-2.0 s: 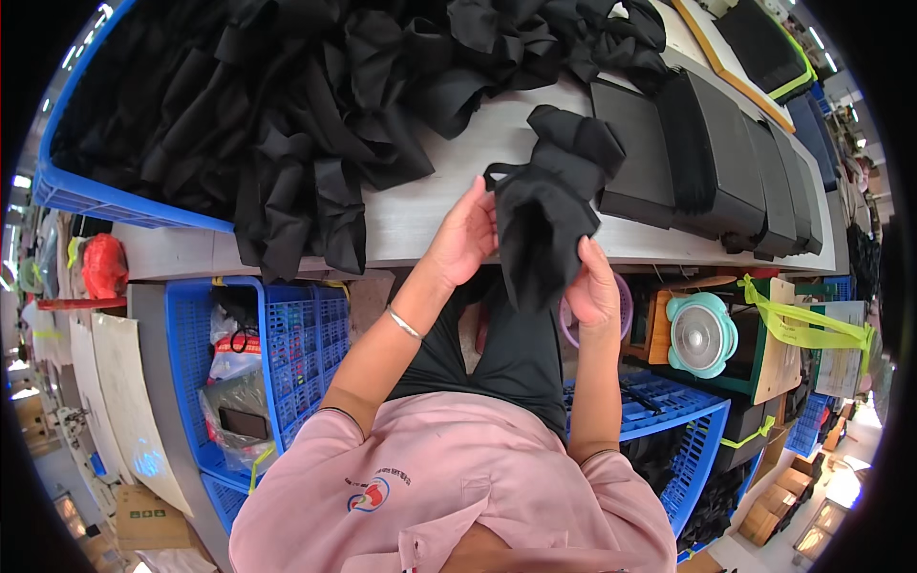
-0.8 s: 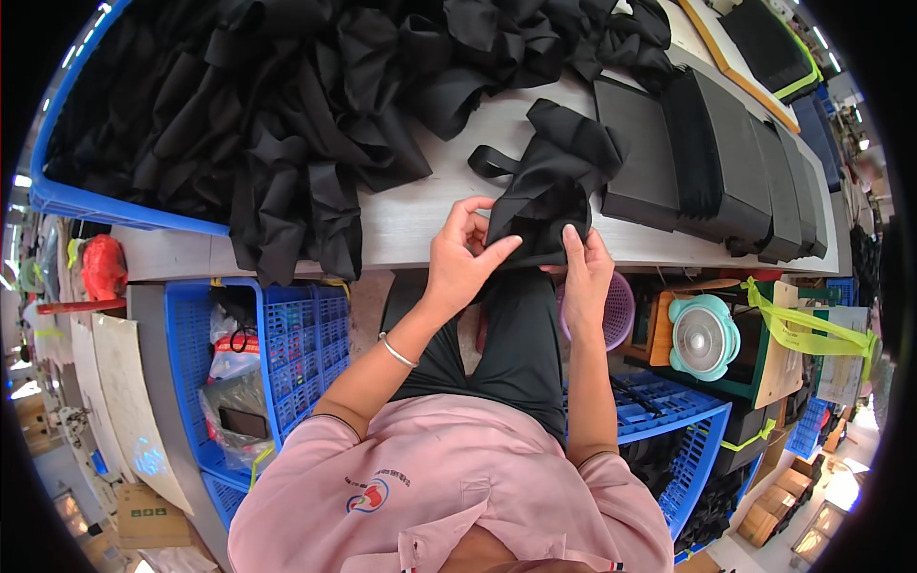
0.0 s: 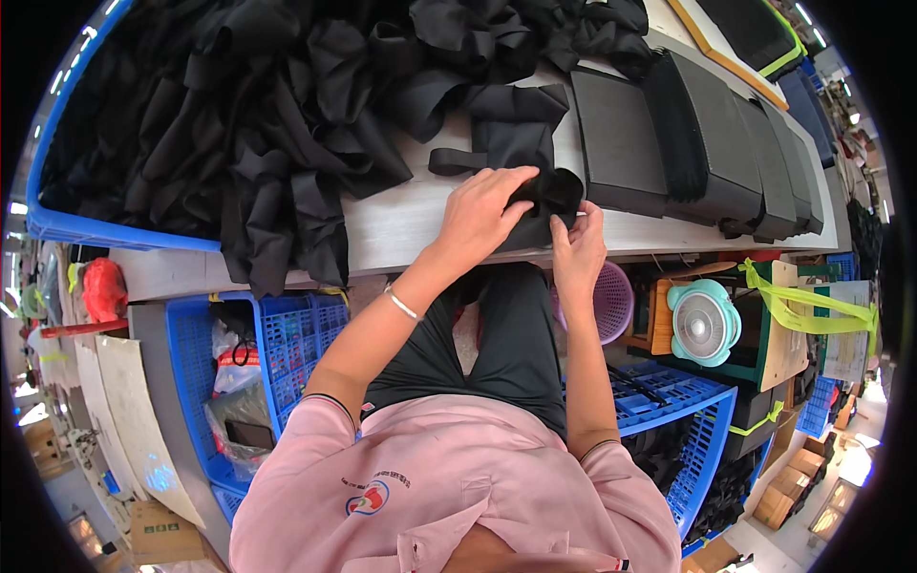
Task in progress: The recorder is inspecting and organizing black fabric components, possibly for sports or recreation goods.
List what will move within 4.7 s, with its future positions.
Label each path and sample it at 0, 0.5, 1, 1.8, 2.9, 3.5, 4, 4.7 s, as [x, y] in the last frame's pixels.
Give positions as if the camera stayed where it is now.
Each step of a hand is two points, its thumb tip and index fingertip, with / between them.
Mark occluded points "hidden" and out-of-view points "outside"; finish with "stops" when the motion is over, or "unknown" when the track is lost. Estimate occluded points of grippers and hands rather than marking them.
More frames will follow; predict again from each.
black fabric pouch with loop: [516, 160] [520, 166] [517, 168] [517, 168] [549, 179] [553, 230] [551, 234] [557, 226]
flat black insert panel: [619, 140] [619, 140] [630, 171] [547, 372] [551, 292] hidden hidden hidden
left hand: [521, 204]/[530, 175] [508, 175]/[511, 156] [550, 265]/[571, 253] [553, 338]/[566, 307] [545, 273]/[589, 246] [515, 341]/[502, 282] [503, 335]/[528, 301] [492, 332]/[495, 287]
right hand: [554, 216]/[582, 198] [600, 168]/[618, 156] [604, 222]/[609, 236] [577, 405]/[575, 407] [548, 298]/[551, 267] [574, 253]/[565, 230] [564, 258]/[557, 239] [566, 253]/[558, 227]

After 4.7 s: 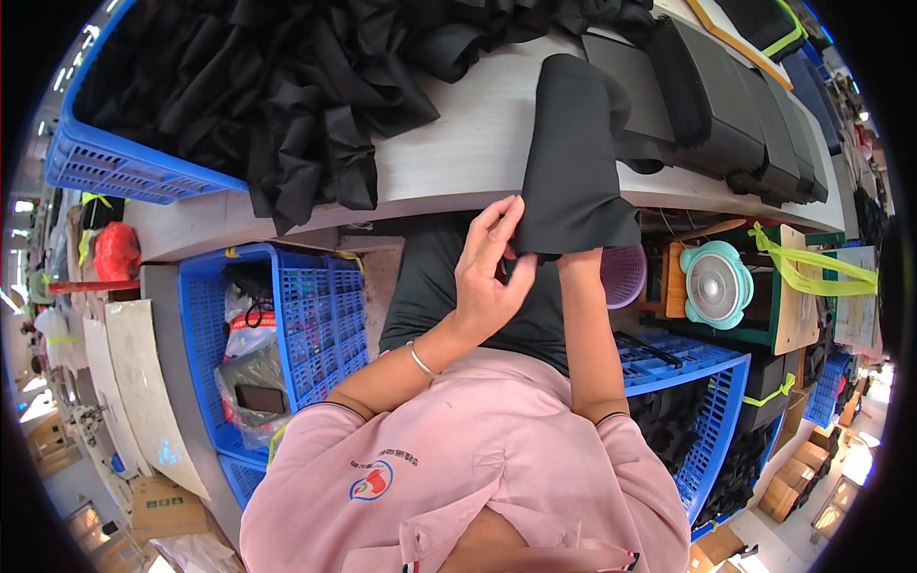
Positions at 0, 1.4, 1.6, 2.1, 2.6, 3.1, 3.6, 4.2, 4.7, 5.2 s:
black fabric pouch with loop: [576, 160] [539, 141] [543, 134] [537, 144] [491, 206] [518, 298] [645, 359] hidden hidden hidden
black fabric pouch with loop: hidden hidden hidden hidden hidden hidden hidden hidden [445, 46] [479, 119]
left hand: [518, 255]/[522, 203] [493, 220]/[481, 220] [519, 216]/[523, 188] [534, 258]/[546, 246] [472, 227]/[470, 211] [474, 258]/[492, 247] [540, 309]/[551, 280] [512, 286]/[520, 279] [493, 260]/[504, 251] [487, 180]/[485, 131]
right hand: [584, 190]/[575, 170] [511, 203]/[515, 196] [502, 194]/[507, 189] [512, 207]/[513, 203] [525, 296]/[531, 284] [549, 319]/[542, 302] [667, 377]/[661, 374] [696, 339]/[699, 333] [460, 113]/[454, 92] [479, 227]/[471, 204]

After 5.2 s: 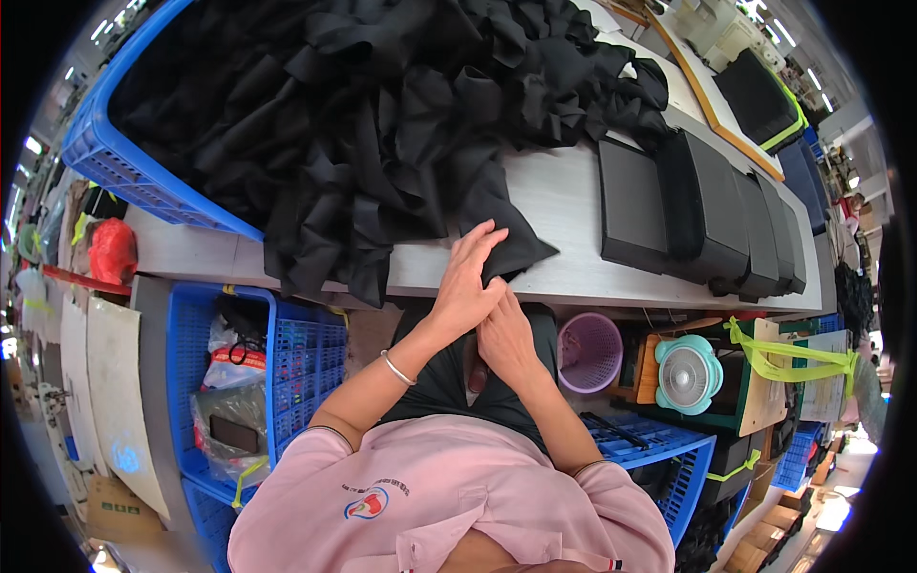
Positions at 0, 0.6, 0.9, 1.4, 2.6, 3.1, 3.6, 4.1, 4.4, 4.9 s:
black fabric pouch with loop: [496, 218] [548, 283] [572, 306] [593, 360] [525, 300] [532, 355] [530, 387] [466, 349] stops
left hand: [495, 280]/[501, 234] [551, 385]/[578, 372] [549, 406]/[578, 400] [569, 324]/[570, 309] [512, 238]/[516, 241] [555, 308]/[548, 303] [521, 362]/[537, 363] [496, 266]/[511, 259] [492, 272]/[515, 270] [521, 343]/[526, 308]
right hand: [479, 318]/[475, 296] [536, 304]/[539, 292] [585, 280]/[589, 263] [588, 316]/[629, 274] [510, 344]/[503, 326] [560, 325]/[582, 307] [505, 307]/[504, 317] [506, 364]/[501, 358] [531, 358]/[560, 333] [534, 346]/[556, 329]

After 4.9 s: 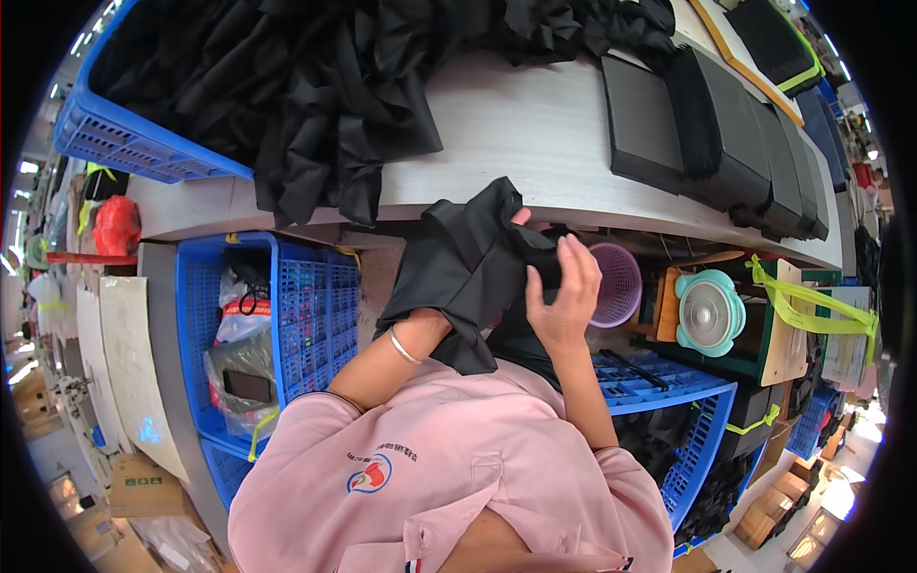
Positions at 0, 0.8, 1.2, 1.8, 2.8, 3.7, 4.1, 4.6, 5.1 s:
black fabric pouch with loop: [470, 269] [496, 292] [493, 283] [479, 280] [492, 266] [551, 124] [555, 122] [542, 140] [553, 136]
left hand: [527, 260]/[531, 223] [493, 305]/[509, 276] [538, 284]/[548, 258] [529, 274]/[553, 245] [491, 277]/[502, 251] [512, 184]/[503, 148] [502, 171]/[498, 156] [501, 168]/[489, 154] [476, 174]/[505, 138]
right hand: [541, 264]/[562, 241] [600, 278]/[588, 258] [649, 272]/[653, 234] outside [560, 288]/[572, 292] [546, 175]/[554, 159] [504, 164]/[509, 160] [583, 198]/[589, 197] [586, 202]/[594, 193]

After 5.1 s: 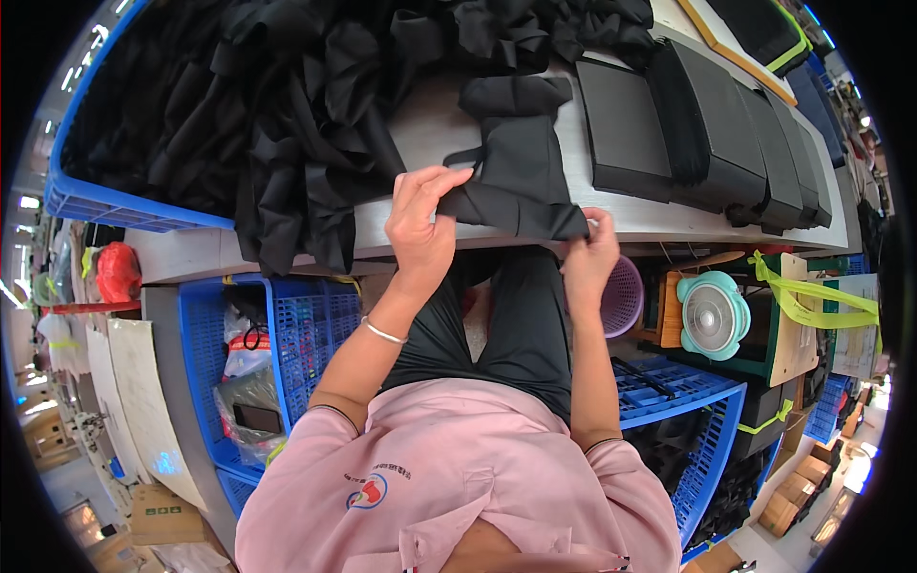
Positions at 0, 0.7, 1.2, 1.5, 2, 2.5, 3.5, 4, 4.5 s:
black fabric pouch with loop: [519, 165] [519, 155] [515, 152] [515, 152] [515, 152] [515, 152] [524, 140] [537, 164] [549, 205]
flat black insert panel: [623, 126] [623, 126] [619, 118] [619, 170] [570, 349] [535, 323] [548, 276] [548, 274] hidden
left hand: [445, 212]/[468, 174] [515, 181]/[517, 175] [532, 196]/[518, 155] [549, 253]/[583, 259] [540, 299]/[596, 323] [549, 298]/[562, 271] [483, 217]/[496, 162] [505, 253]/[539, 219] [508, 277]/[542, 251]
right hand: [569, 223]/[577, 212] [558, 211]/[573, 213] [607, 136]/[616, 143] [604, 211]/[609, 221] [565, 372]/[558, 365] [571, 363]/[595, 342] [570, 335]/[579, 314] [571, 329]/[572, 297] [553, 280]/[554, 270]

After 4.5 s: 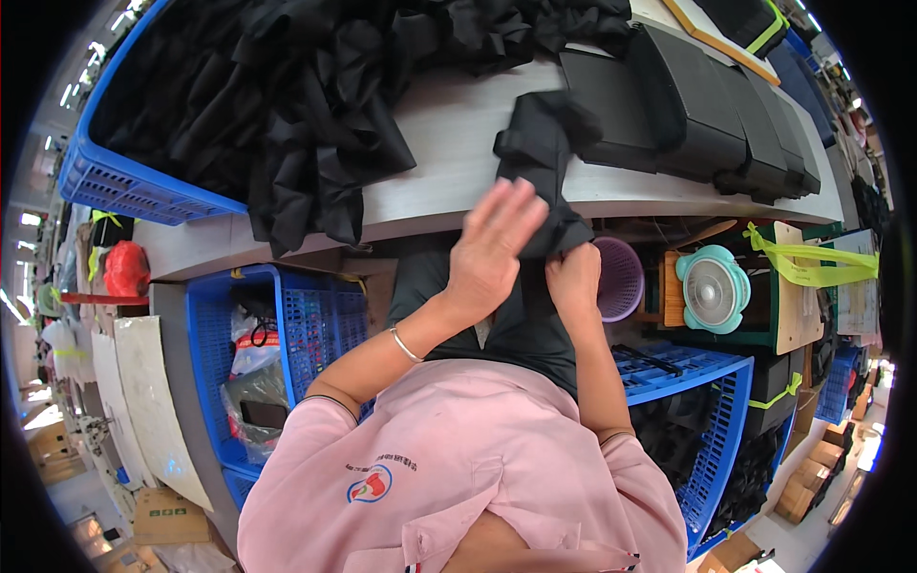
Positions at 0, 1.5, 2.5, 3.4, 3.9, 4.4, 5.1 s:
black fabric pouch with loop: [542, 172] [536, 181] [540, 172] [526, 174] [517, 175] [501, 236] [510, 289]
left hand: [508, 240]/[537, 206] [509, 273]/[526, 225] [471, 247]/[472, 217] [511, 269]/[517, 273] [473, 272]/[470, 265] [482, 256]/[478, 237] [477, 253]/[507, 260]
right hand: [552, 249]/[552, 240] [566, 212]/[553, 199] [528, 222]/[533, 207] [496, 235]/[499, 219] [484, 239]/[492, 235] [563, 276]/[565, 271] [549, 281]/[545, 289]

